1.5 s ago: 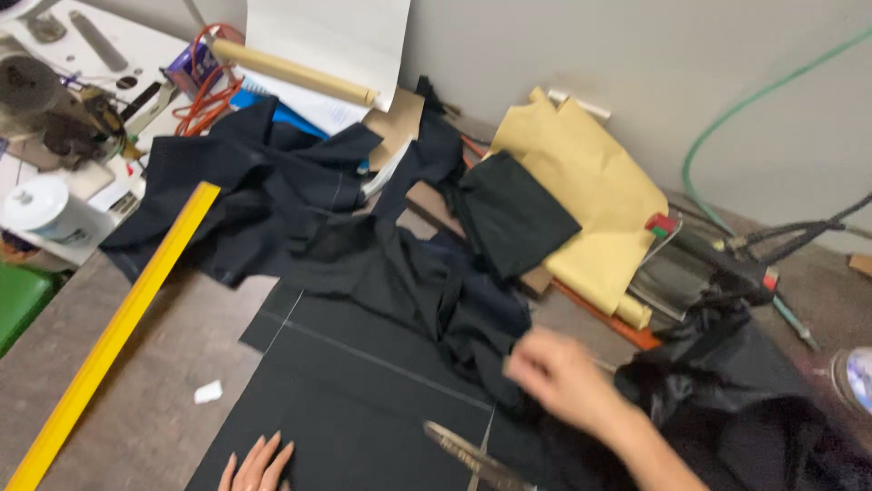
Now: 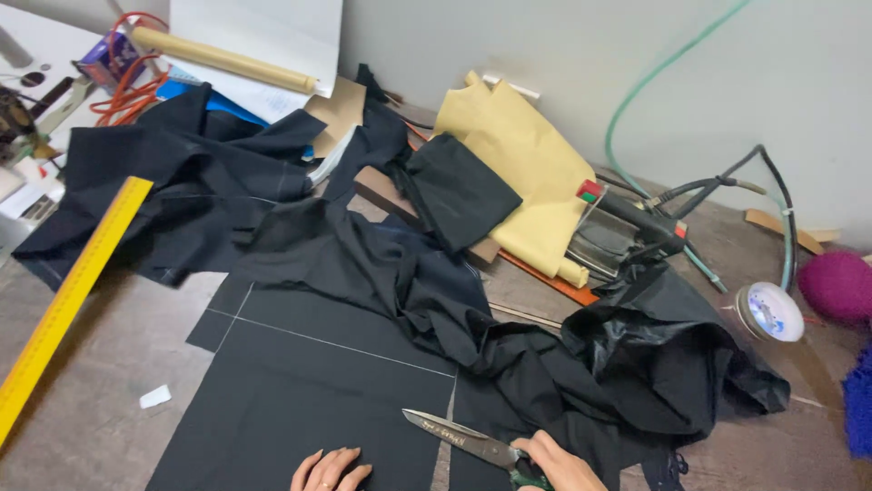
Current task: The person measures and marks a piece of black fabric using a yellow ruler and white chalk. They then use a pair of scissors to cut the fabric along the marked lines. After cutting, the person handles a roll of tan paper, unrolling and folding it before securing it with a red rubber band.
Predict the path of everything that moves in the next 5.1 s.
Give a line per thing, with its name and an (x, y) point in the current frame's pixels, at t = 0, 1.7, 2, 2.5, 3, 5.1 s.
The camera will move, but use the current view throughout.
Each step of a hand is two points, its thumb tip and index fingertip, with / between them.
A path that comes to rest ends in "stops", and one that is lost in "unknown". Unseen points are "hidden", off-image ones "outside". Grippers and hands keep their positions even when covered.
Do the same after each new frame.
roll of tan paper: (531, 177) (541, 160) (546, 127) (391, 146) (384, 327) (307, 363)
small folded black fabric piece: (456, 191) (453, 85) (327, 105) stops
left hand: (364, 481)/(369, 466) (357, 465)/(365, 448) (357, 469)/(373, 463) (355, 415)/(344, 361) (219, 351)/(298, 376) (244, 420)/(244, 354)
right hand: (507, 483)/(508, 445) (601, 154)/(596, 145) (610, 149)/(616, 139) (518, 345)/(515, 268) (481, 446)/(495, 412) unknown

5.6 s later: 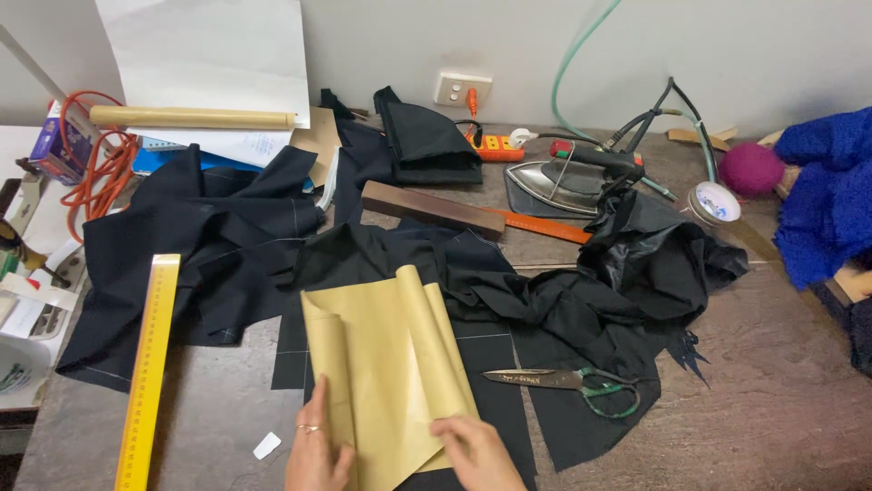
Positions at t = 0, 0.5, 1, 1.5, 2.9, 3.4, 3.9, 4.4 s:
roll of tan paper: (386, 375) (400, 371) (394, 378) (400, 377) (431, 360) (433, 363) (458, 397) (435, 401)
left hand: (344, 451)/(318, 380) (387, 438)/(375, 375) (357, 449)/(353, 379) (377, 458)/(387, 386) (333, 453)/(334, 389) (339, 443)/(325, 385) (343, 437)/(318, 381) (329, 427)/(313, 388)
right hand: (445, 432)/(434, 434) (462, 426)/(441, 421) (473, 409)/(461, 409) (454, 451)/(437, 432) (519, 362)/(530, 320) (575, 344)/(585, 337) (640, 415)/(657, 403) (570, 317)/(556, 308)

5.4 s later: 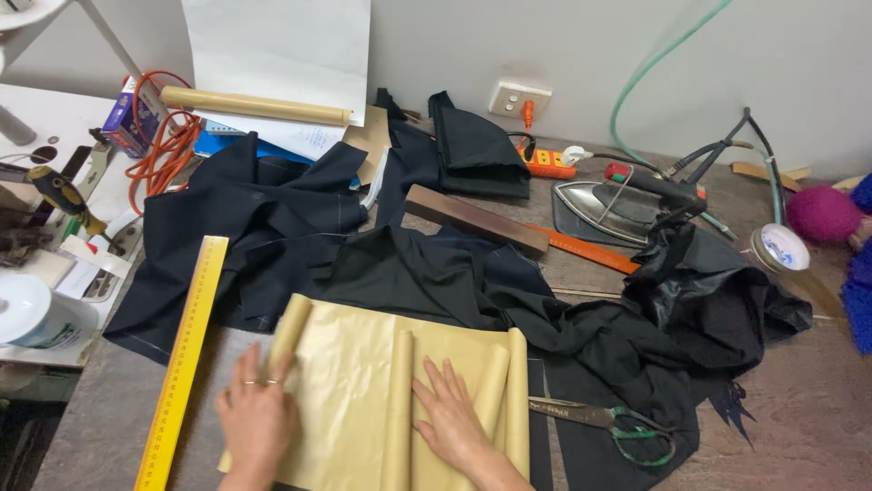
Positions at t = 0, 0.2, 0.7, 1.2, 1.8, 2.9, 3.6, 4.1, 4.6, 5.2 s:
roll of tan paper: (388, 396) (369, 404) (376, 407) (387, 400) (370, 399) (386, 396) (410, 401) (436, 393) (457, 426) (485, 432)
left hand: (287, 401)/(288, 355) (243, 406)/(237, 356) (230, 424)/(215, 382) (273, 418)/(262, 394) (260, 423)/(257, 377) (308, 402)/(285, 362) (259, 380)/(248, 363) unknown
right hand: (418, 424)/(413, 382) (408, 422)/(404, 376) (326, 432)/(314, 377) (291, 415)/(295, 360) (338, 423)/(336, 385) (443, 421)/(473, 385) (545, 442)/(555, 389) (611, 413)/(623, 392) (668, 466)/(687, 458) (684, 478)/(694, 479)

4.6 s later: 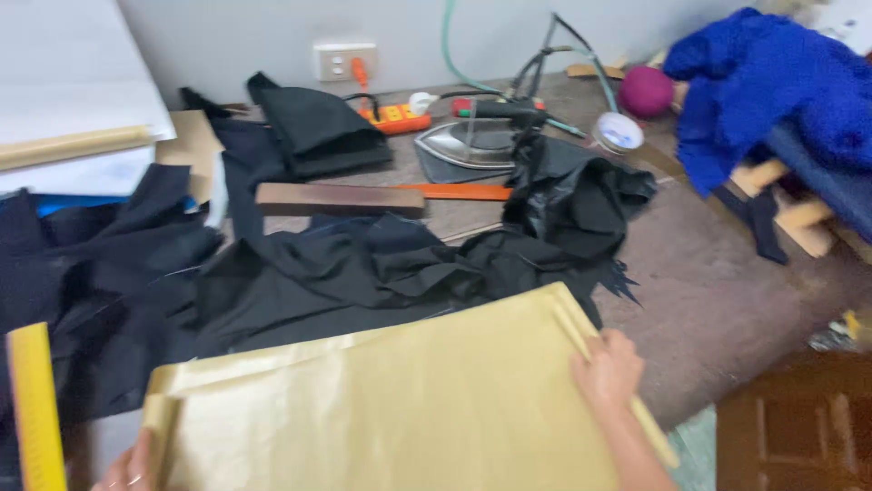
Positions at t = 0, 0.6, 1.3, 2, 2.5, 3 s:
roll of tan paper: (388, 409) (419, 401) (435, 391) (455, 381) (450, 381) (443, 387)
left hand: (170, 468)/(146, 431) (187, 465)/(173, 407) (164, 462)/(150, 418) (185, 458)/(191, 401) (180, 454)/(146, 414) (144, 446)/(135, 457)
right hand: (580, 357)/(592, 344) (598, 360)/(606, 357) (649, 349)/(659, 345) (648, 329)/(660, 321) (652, 323)/(662, 317) (664, 317)/(674, 307)

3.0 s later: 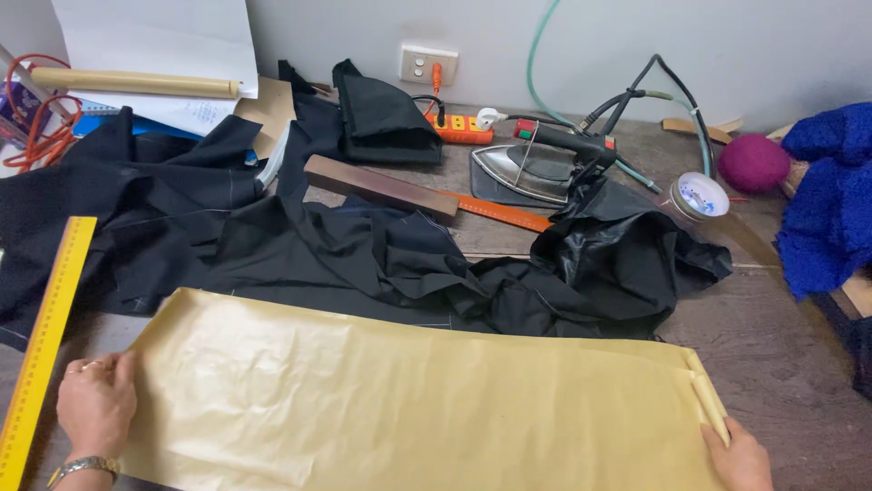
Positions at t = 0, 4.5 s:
right hand: (703, 426)/(721, 420) (694, 409)/(722, 386)

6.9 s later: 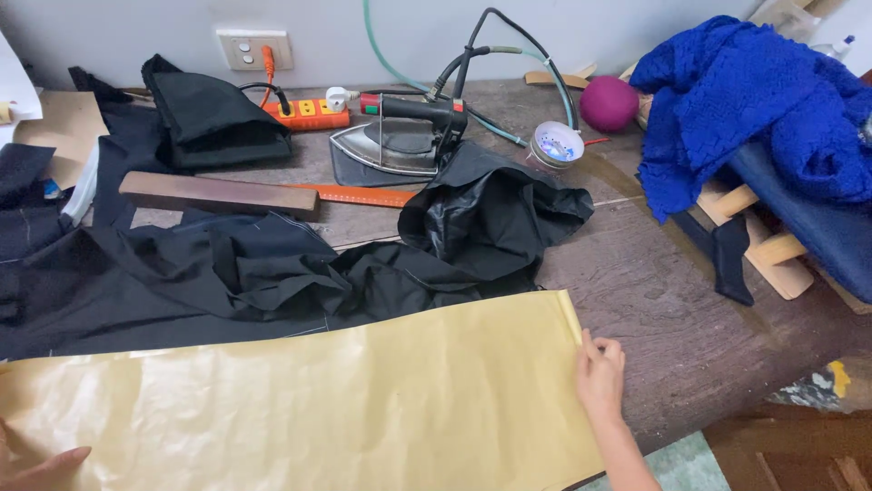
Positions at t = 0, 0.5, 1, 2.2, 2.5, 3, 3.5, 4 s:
roll of tan paper: (311, 409) (310, 410) (306, 411) (293, 412) (294, 412) (288, 412) (278, 417) (264, 419)
left hand: (88, 447)/(52, 408) (87, 448)/(55, 411) (86, 445)/(36, 399) (89, 447)/(31, 421) (79, 458)/(26, 436) (84, 453)/(18, 445) (86, 449)/outside (78, 448)/outside
right hand: (585, 352)/(581, 330) (577, 349)/(585, 329) (574, 352)/(581, 335) (555, 351)/(572, 325) (561, 348)/(565, 335) (552, 351)/(558, 325) (545, 351)/(550, 329) (535, 356)/(539, 337)

